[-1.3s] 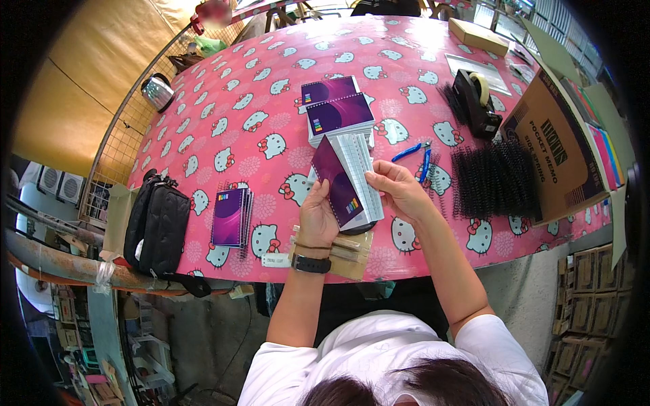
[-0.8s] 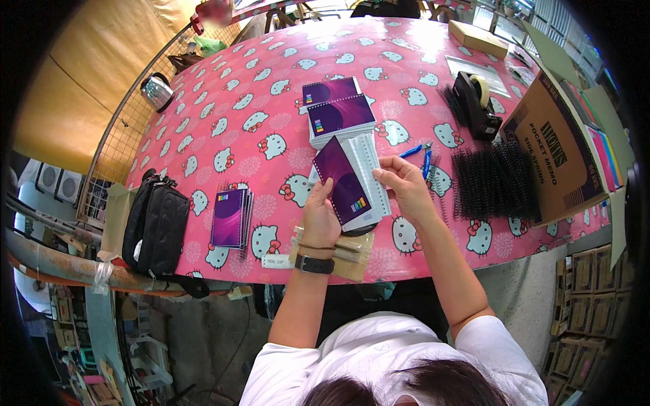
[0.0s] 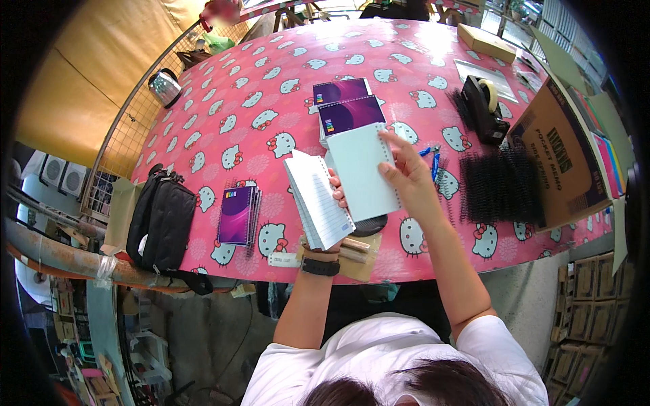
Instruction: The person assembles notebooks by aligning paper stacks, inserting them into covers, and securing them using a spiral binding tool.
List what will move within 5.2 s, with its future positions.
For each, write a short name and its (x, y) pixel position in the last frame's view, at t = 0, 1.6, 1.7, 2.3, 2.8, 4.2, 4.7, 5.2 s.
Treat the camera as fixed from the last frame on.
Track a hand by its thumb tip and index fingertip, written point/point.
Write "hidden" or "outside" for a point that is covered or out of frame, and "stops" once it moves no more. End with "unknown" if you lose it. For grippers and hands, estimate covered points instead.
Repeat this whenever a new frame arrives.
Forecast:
purple notebook with punched pages: (318, 199) (329, 168) (341, 168) (346, 156) (371, 170) (371, 154) (374, 135) (345, 123)
purple back cover with white reverse: (364, 172) (396, 100) (403, 102) (366, 170) (418, 152) (436, 156) (436, 159) (434, 166)
left hand: (306, 186)/(328, 172) (313, 157)/(316, 140) (334, 161)/(334, 142) (313, 175)/(309, 166) (356, 172)/(328, 162) (368, 163)/(367, 152) (369, 145)/(365, 139) (338, 115)/(334, 113)
right hand: (378, 167)/(378, 141) (418, 107)/(415, 104) (423, 108)/(420, 104) (368, 186)/(370, 183) (436, 150)/(436, 148) (456, 158)/(452, 155) (457, 165)/(454, 161) (453, 164)/(449, 162)

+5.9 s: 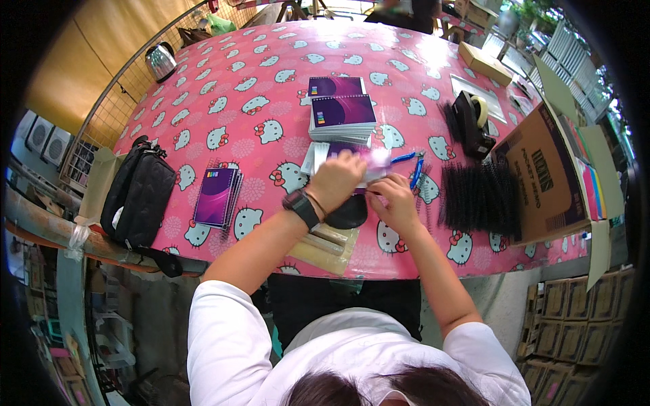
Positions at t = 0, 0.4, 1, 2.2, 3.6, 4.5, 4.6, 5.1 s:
purple notebook with punched pages: (347, 155) (352, 157) (335, 160) (324, 156) (327, 235) (332, 232) (333, 234) (332, 238)
black spiral binding coil: hidden hidden hidden hidden (426, 225) (393, 235) (392, 240) (388, 246)
left hand: (358, 175)/(361, 157) (265, 176)/(259, 164) (264, 230)/(265, 224) (284, 237)/(287, 228) (302, 239)/(292, 211) (353, 244)/(358, 232) (354, 248)/(360, 238) (357, 252)/(360, 243)
right hand: (371, 197)/(372, 190) (366, 194)/(366, 170) (339, 167)/(331, 149) (346, 165)/(330, 148) (365, 236)/(362, 211) (388, 240)/(382, 227) (386, 248)/(380, 236) (385, 255)/(379, 246)

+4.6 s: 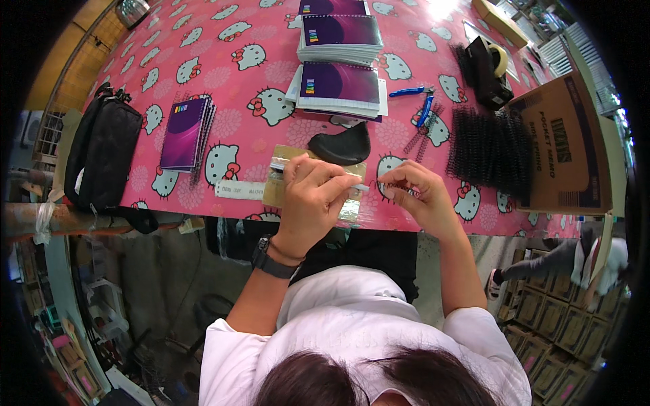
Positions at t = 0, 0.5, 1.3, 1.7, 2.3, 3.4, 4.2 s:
curved black rubber pad: (341, 145) (341, 145) (341, 145) (341, 145) (374, 166) (376, 175) (356, 195)
black spiral binding coil: (400, 187) (394, 193) (388, 201) (386, 208) (379, 219) (397, 219) (385, 223)
left hand: (349, 192)/(358, 180) (353, 197)/(358, 187) (357, 204)/(364, 191) (366, 208)/(368, 193) (363, 212)/(367, 199) (348, 206)/(355, 197) (316, 189)/(288, 150)
right hand: (388, 194)/(383, 180) (386, 202)/(380, 191) (387, 210)/(378, 183) (382, 198)/(374, 172) (374, 190)/(384, 151) (376, 203)/(382, 163) (379, 213)/(363, 174)

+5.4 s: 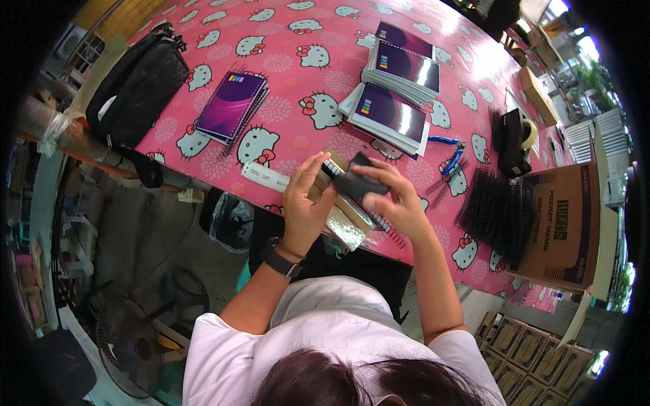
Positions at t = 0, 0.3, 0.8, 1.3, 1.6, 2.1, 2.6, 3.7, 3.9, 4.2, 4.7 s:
purple notebook with punched pages: (351, 197) (364, 196) (377, 213) (277, 105) (219, 93) (230, 100) stops
purple notebook with punched pages: (390, 114) (390, 114) (390, 114) (390, 114) (390, 114) (390, 114) (378, 109) (384, 108) (382, 102) (367, 164) (369, 187)
curved black rubber pad: (361, 181) (374, 174) stops
black spiral binding coil: (380, 221) (372, 197) (387, 200) (288, 87) (237, 61) (212, 91) stops
left hand: (337, 185)/(328, 154) (353, 188)/(357, 172) (378, 203)/(381, 194) (227, 90)/(234, 81) (222, 31)/(217, 38) (212, 113)/(198, 104) (273, 145)/(273, 137) (288, 146)/(287, 136) (326, 133)/(337, 129) (336, 166)/(345, 153) (339, 178)/(346, 166)
right hand: (368, 202)/(365, 169) (366, 212)/(377, 183) (379, 205)/(394, 196) (446, 184)/(453, 160) (408, 195)/(412, 179) (401, 177)/(403, 167) (375, 131)/(381, 110) (386, 115)/(386, 101) (393, 131)/(392, 106) (400, 193)/(418, 170) (387, 223)/(392, 210)

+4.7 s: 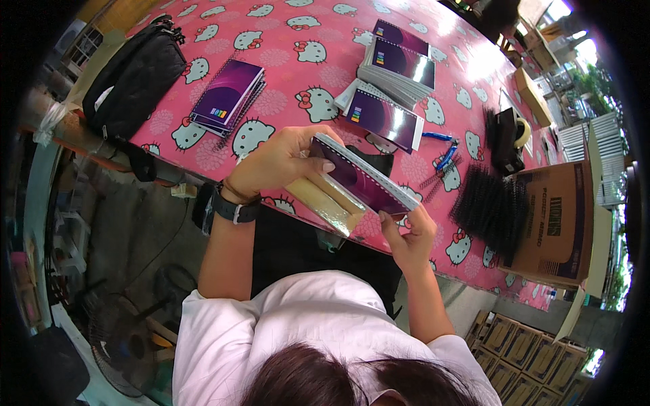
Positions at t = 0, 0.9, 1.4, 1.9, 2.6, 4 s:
purple notebook with punched pages: (364, 178) (341, 179) (348, 184) stops
curved black rubber pad: (376, 161) (376, 161) (376, 161) (376, 161) (376, 161) (393, 189)
black spiral binding coil: hidden (437, 179) (440, 179) (437, 188) (413, 219) (396, 231)
left hand: (334, 168)/(341, 157) (319, 161)/(315, 126) (331, 165)/(325, 143) (363, 205)/(375, 195) (367, 205)/(376, 198) (376, 216)/(378, 207)
right hand: (382, 215)/(386, 202) (383, 212)/(397, 181) (450, 166)/(457, 166) (435, 193)/(433, 173) (401, 221)/(399, 206) (379, 211)/(397, 179)

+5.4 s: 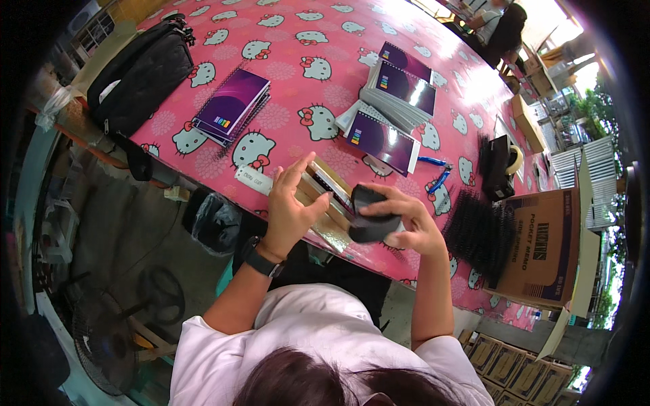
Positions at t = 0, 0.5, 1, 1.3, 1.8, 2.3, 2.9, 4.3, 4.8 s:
purple back cover with white reverse: hidden hidden hidden hidden hidden hidden hidden (388, 139) (407, 145)
purple notebook with punched pages: (333, 191) (349, 201) (354, 207) (369, 211) (363, 214) (362, 220) (234, 101) stops
purple notebook with punched pages: (381, 141) (381, 141) (381, 141) (381, 141) (381, 141) (381, 141) (381, 141) (344, 176) (339, 169)
curved black rubber pad: (372, 214) (363, 181) (367, 183) (367, 183) (367, 183) (367, 183) (367, 183) hidden hidden
black spiral binding coil: (384, 240) (362, 212) (361, 207) (372, 202) (372, 204) (377, 209) (252, 96) (212, 92) (212, 92)
left hand: (326, 196)/(316, 156) (325, 193)/(319, 162) (334, 193)/(336, 172) (365, 206)/(367, 193) (364, 206)/(366, 195) (368, 208)/(368, 204) (247, 40)/(244, 49) (310, 175)/(321, 155) (297, 161)/(310, 141)
right hand: (383, 230)/(371, 199) (366, 205)/(357, 180) (366, 205)/(378, 178) (372, 211)/(384, 193) (366, 211)/(378, 199) (368, 212)/(384, 206) (410, 184)/(413, 174) (412, 168)/(420, 158) (428, 169)/(430, 168)

